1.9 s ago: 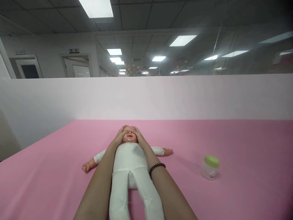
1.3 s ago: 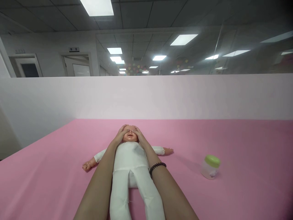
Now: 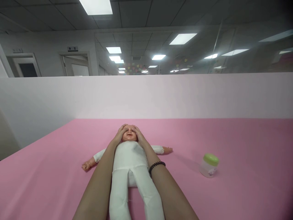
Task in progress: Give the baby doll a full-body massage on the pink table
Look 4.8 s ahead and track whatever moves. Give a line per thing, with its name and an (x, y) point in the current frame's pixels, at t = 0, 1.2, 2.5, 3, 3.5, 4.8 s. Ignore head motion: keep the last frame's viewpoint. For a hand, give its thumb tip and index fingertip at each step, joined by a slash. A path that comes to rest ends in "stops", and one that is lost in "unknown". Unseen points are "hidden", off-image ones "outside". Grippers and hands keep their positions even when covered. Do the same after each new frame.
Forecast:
left hand: (127, 128)/(128, 125) (128, 129)/(128, 125) (130, 138)/(127, 124) stops
right hand: (132, 128)/(132, 125) (131, 129)/(131, 125) (131, 139)/(134, 125) stops

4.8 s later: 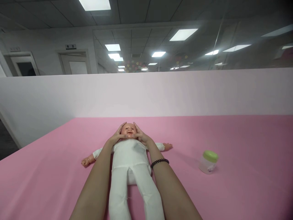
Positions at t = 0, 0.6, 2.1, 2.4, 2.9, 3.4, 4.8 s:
left hand: (128, 136)/(126, 122) (129, 137)/(127, 123) (128, 136)/(126, 123) (128, 136)/(126, 123) (118, 123)/(122, 122) (120, 125)/(122, 126) (119, 138)/(119, 135)
right hand: (132, 136)/(133, 123) (131, 136)/(134, 123) (131, 136)/(134, 123) (131, 136)/(134, 123) (140, 123)/(136, 125) (138, 125)/(135, 127) (190, 142)/(200, 141)

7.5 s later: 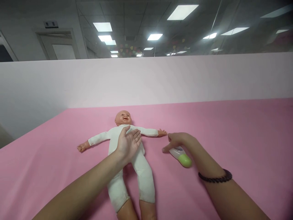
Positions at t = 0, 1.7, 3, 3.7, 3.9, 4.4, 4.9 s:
small clear bottle with green lid: (181, 156) (181, 131) stops
left hand: (130, 126)/(137, 128) (132, 127)/(140, 130) (150, 140)/(157, 131) (130, 145)/(135, 136) (127, 143)/(124, 130) (124, 140)/(128, 135) (123, 140)/(121, 129)
right hand: (164, 150)/(169, 143) (183, 127)/(179, 124) (148, 133)/(149, 118) (124, 142)/(122, 131) (124, 135)/(128, 126) (128, 141)/(122, 136) (129, 138)/(132, 129)

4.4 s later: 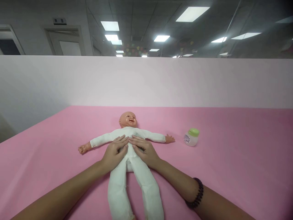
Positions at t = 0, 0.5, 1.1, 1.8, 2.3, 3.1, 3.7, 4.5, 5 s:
left hand: (128, 145)/(133, 139) (128, 144)/(125, 132) (127, 147)/(131, 136) (126, 147)/(132, 139) (123, 145)/(128, 140) (125, 144)/(123, 133) (127, 148)/(130, 135) (126, 148)/(131, 139) (127, 145)/(127, 133)
right hand: (133, 146)/(126, 140) (134, 143)/(137, 133) (131, 146)/(128, 134) (132, 146)/(127, 139) (137, 142)/(132, 140) (136, 141)/(135, 133) (132, 146)/(128, 134) (133, 147)/(126, 139) (131, 146)/(130, 132)

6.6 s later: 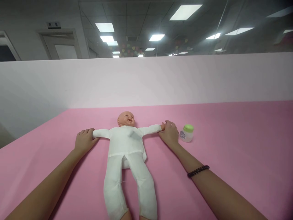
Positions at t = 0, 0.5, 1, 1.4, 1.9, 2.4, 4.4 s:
right hand: (160, 130)/(165, 122) (156, 129)/(154, 126) (151, 125)/(155, 120) (141, 140)/(133, 134) (149, 126)/(154, 120) (151, 126)/(157, 122) (149, 129)/(153, 124)

